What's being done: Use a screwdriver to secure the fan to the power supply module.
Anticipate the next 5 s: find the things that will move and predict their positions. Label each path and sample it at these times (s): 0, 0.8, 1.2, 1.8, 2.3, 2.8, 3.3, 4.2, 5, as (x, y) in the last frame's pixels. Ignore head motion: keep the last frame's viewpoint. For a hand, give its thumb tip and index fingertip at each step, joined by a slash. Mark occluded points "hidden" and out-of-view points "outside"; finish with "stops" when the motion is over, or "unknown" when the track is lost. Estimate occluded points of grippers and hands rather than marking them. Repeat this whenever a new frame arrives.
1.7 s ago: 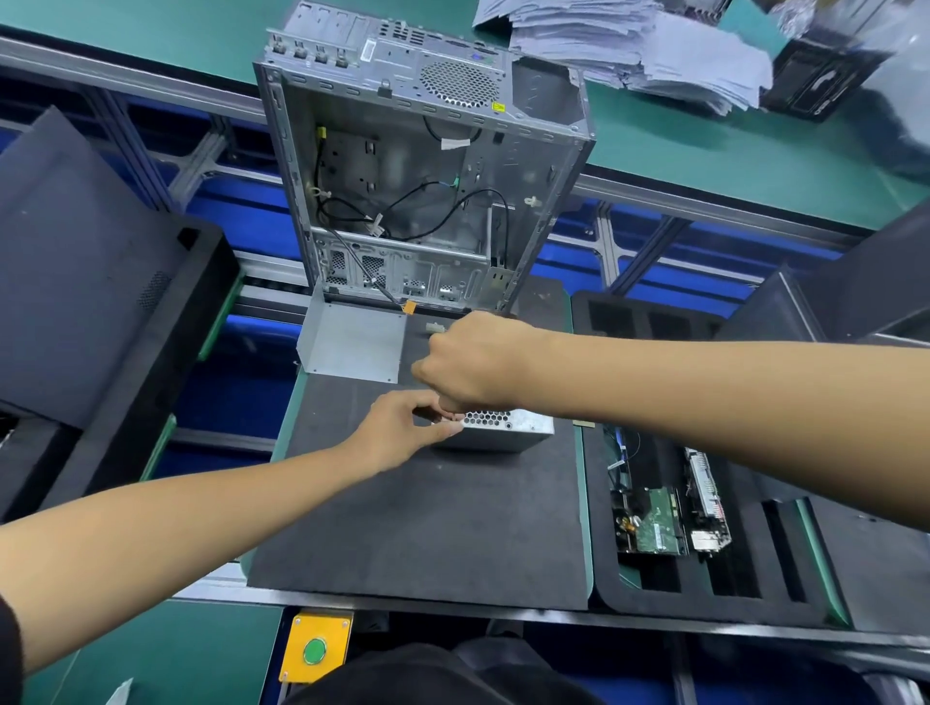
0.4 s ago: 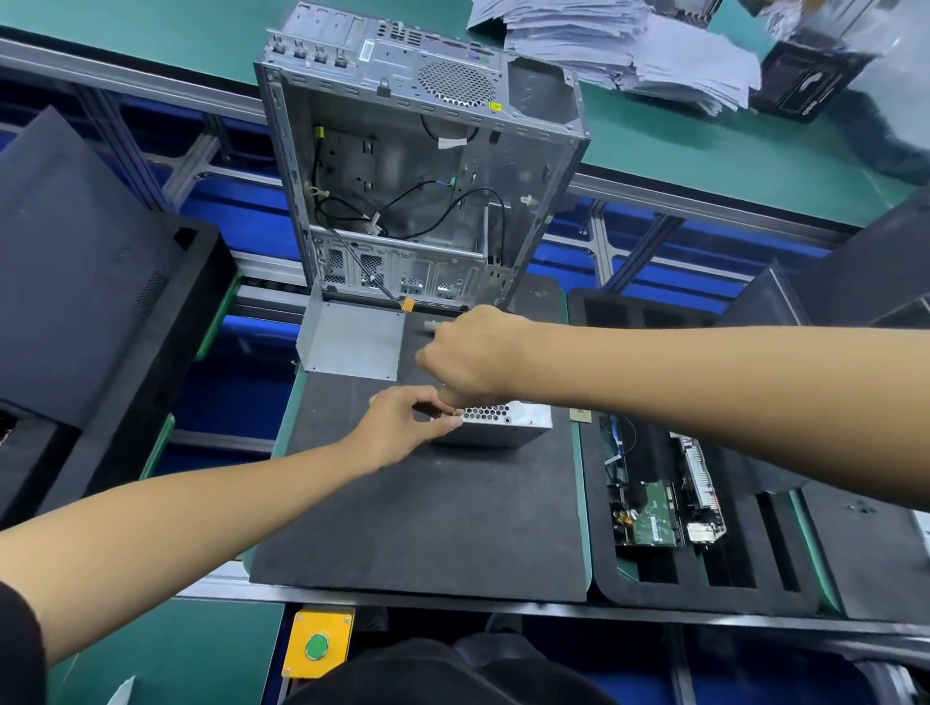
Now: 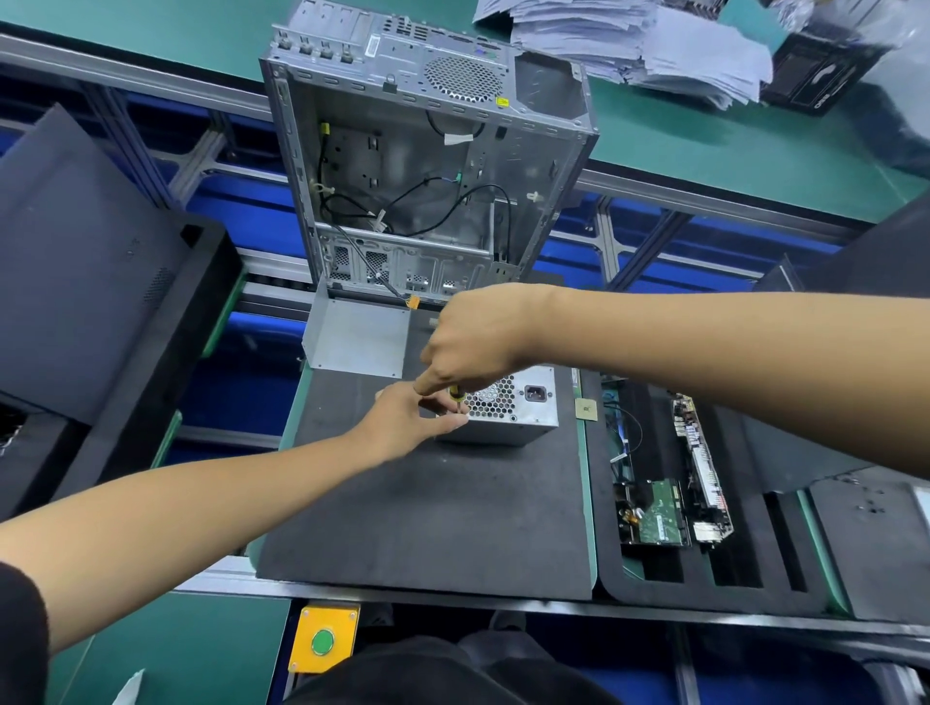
yellow and black screwdriver: (456, 392) (463, 390) (465, 391) (468, 392) (471, 393) (464, 387) (463, 379) (473, 376) (467, 385)
left hand: (466, 419)/(459, 417) (467, 427)/(458, 416) (469, 423)/(458, 415) (491, 410)/(476, 394) (479, 417)/(478, 411) (473, 418)/(479, 390) (473, 416)/(478, 392) (477, 395)/(475, 389) (461, 413)/(469, 377)
right hand: (442, 378)/(426, 374) (450, 370)/(434, 371) (463, 368)/(475, 359) (458, 365)/(476, 360) (459, 371)/(458, 361) (459, 361)/(462, 345) (464, 353)/(464, 341) (481, 356)/(464, 345) (465, 361)/(449, 355)

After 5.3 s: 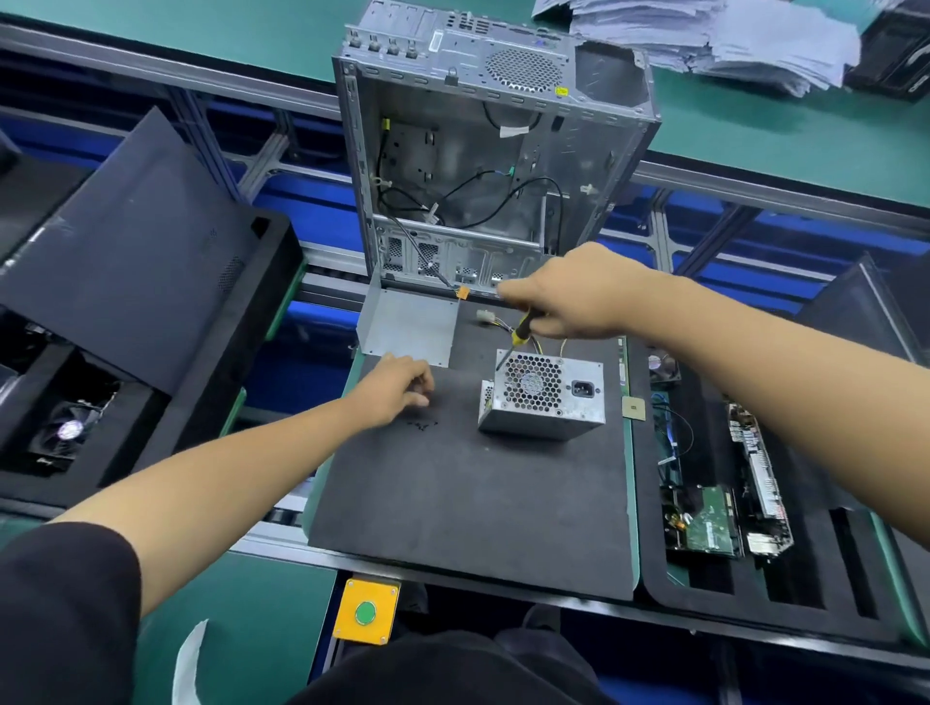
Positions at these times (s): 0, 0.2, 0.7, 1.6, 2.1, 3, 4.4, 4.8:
yellow and black screwdriver: (519, 336) (513, 342) (512, 343) (528, 311) (529, 309) (524, 311) (517, 316) (515, 316)
left hand: (426, 403)/(426, 394) (404, 425)/(413, 412) (410, 403)/(407, 403) (496, 360)/(495, 355) (484, 355)/(493, 355) (510, 352)/(510, 350) (498, 356)/(503, 341) (496, 353)/(501, 355)
right hand: (525, 319)/(531, 299) (525, 327)/(531, 311) (525, 330)/(531, 318) (550, 290)/(553, 278) (549, 287)/(554, 275) (536, 284)/(533, 279) (521, 298)/(512, 288) (512, 304)/(512, 294)

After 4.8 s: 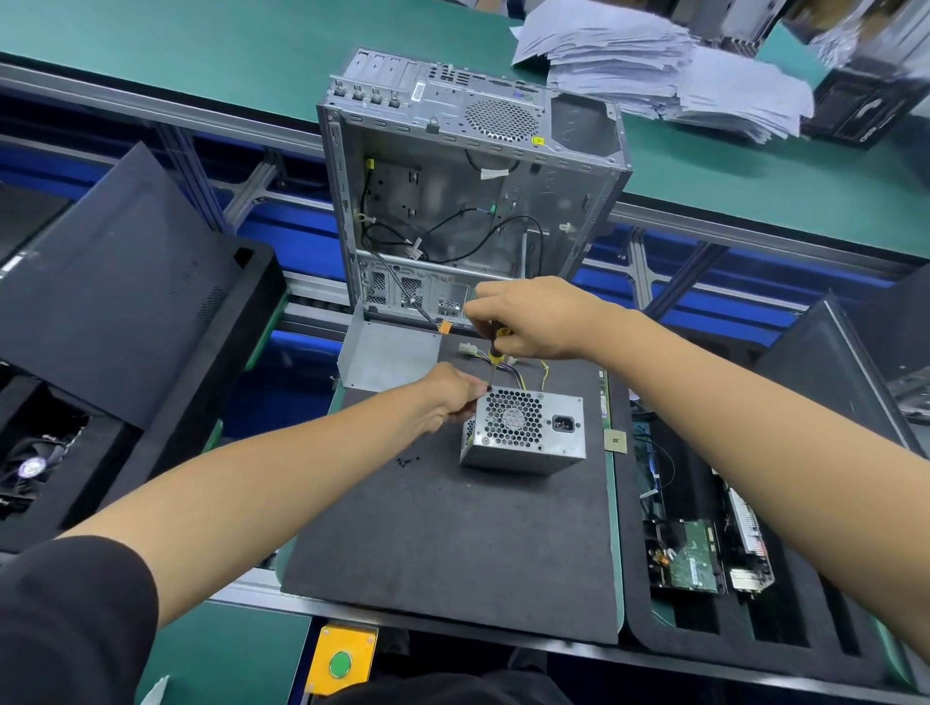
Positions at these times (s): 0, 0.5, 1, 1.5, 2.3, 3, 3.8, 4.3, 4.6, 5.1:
right hand: (492, 343)/(492, 333) (492, 338)/(480, 329) (494, 341)/(500, 329) (502, 333)/(511, 321) (493, 338)/(509, 322) (509, 336)/(491, 317) (490, 331)/(503, 319) (488, 330)/(501, 321) (497, 334)/(472, 324) (495, 333)/(497, 320)

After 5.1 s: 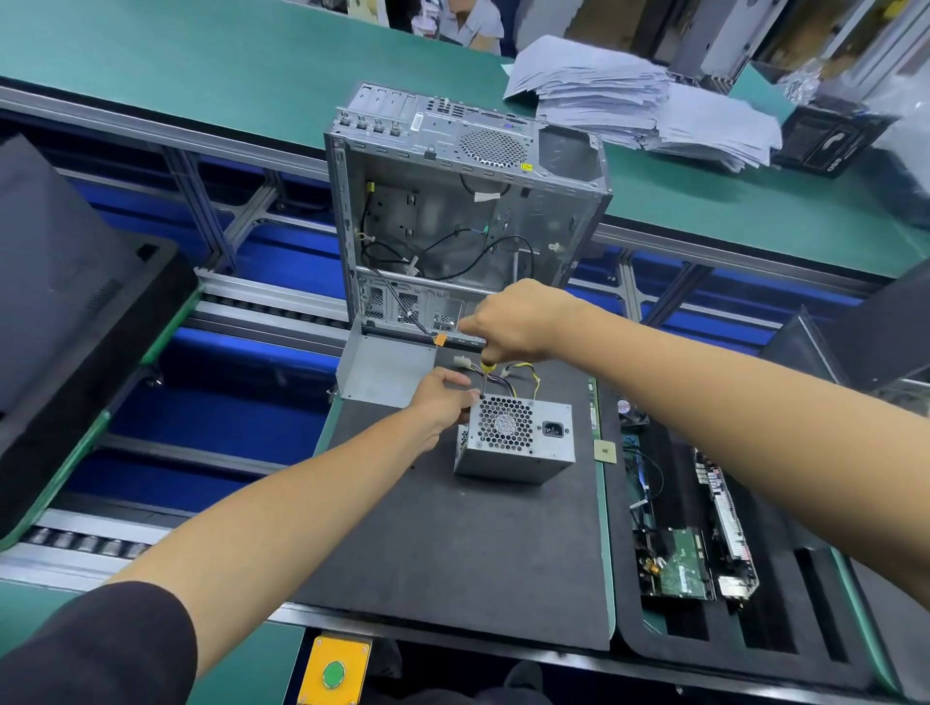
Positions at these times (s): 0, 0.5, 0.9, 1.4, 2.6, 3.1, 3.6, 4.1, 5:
yellow and black screwdriver: (487, 363) (489, 359) (489, 361) (489, 365) (495, 368) (507, 370) stops
left hand: (475, 396)/(466, 386) (477, 398)/(467, 387) (476, 398)/(466, 387) (476, 397)/(466, 387) (473, 395)/(466, 388) (408, 471)/(398, 452) (412, 463)/(401, 462) (407, 463)/(398, 454) (415, 481)/(417, 473)
right hand: (488, 342)/(489, 330) (490, 352)/(488, 333) (490, 347)/(490, 327) (492, 352)/(474, 342) (492, 333)/(510, 323) (506, 338)/(524, 329) (507, 341)/(526, 331) stops

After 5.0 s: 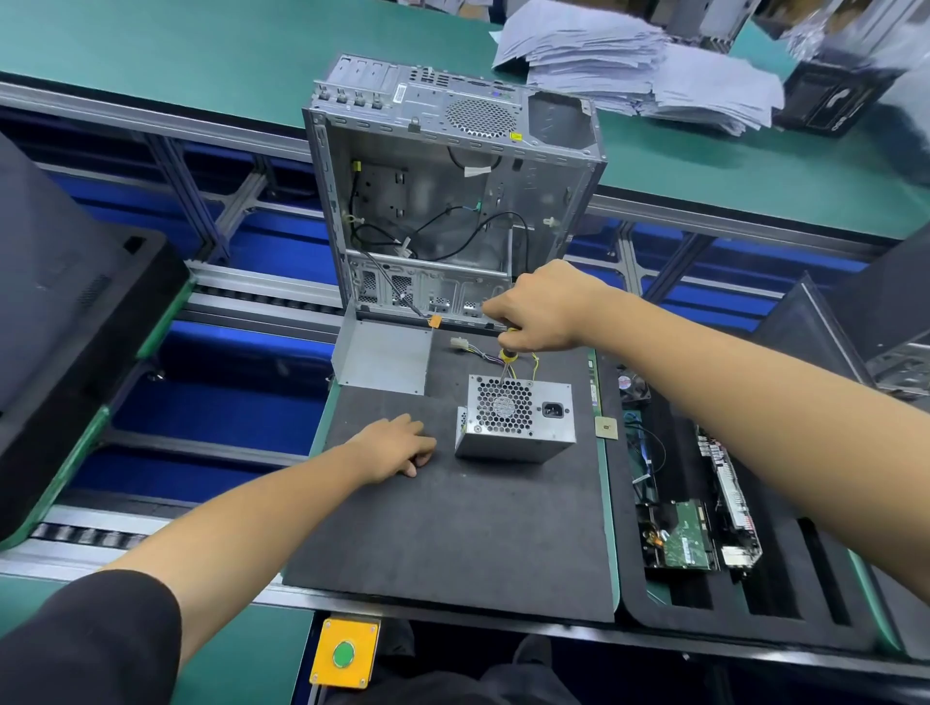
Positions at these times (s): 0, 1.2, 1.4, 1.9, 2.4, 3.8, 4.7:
yellow and black screwdriver: (509, 353) (521, 349) (529, 361) (544, 382) (547, 399) (548, 405) hidden
left hand: (416, 464)/(417, 456) (512, 407)/(507, 400) (523, 411)/(514, 405) (537, 428)/(528, 423) (545, 437)/(531, 429) (545, 434)/(534, 429) (532, 427)/(547, 428)
right hand: (503, 325)/(523, 315) (521, 314)/(535, 309) (534, 323)/(543, 318) (549, 351)/(555, 341) (552, 380)/(554, 368) (541, 394)/(547, 384) (531, 399)/(536, 383)

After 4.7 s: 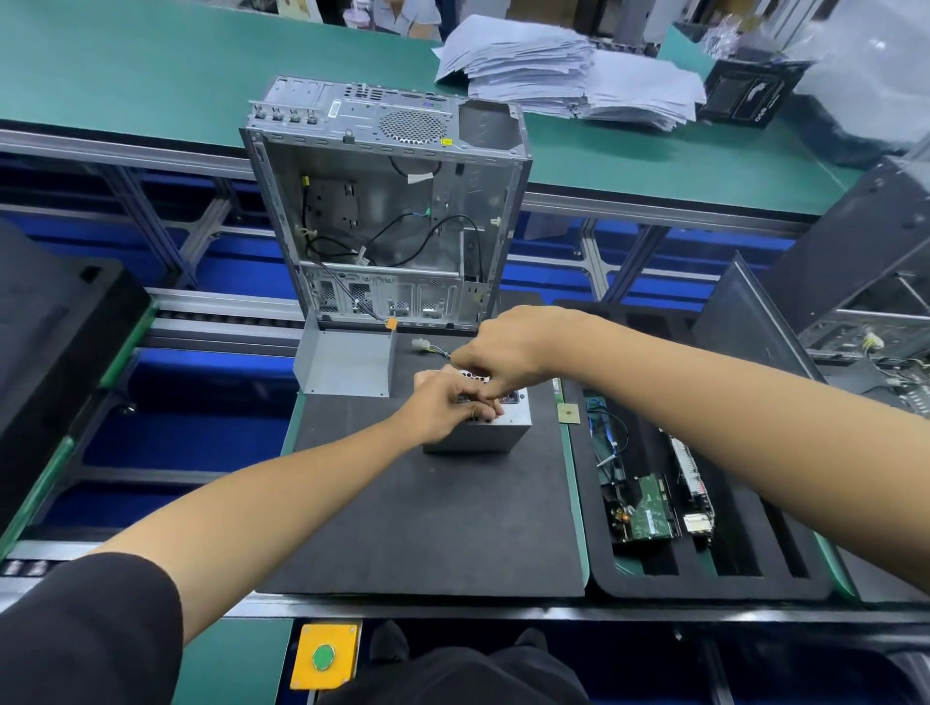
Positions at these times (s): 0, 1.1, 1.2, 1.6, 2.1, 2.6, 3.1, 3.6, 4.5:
right hand: (478, 384)/(482, 370) (482, 376)/(503, 362) (487, 377)/(499, 359) (496, 373)/(483, 357) (495, 372)/(492, 364) (493, 366)/(489, 361) (508, 369)/(484, 367) (508, 368)/(476, 369) (485, 364)/(510, 346)

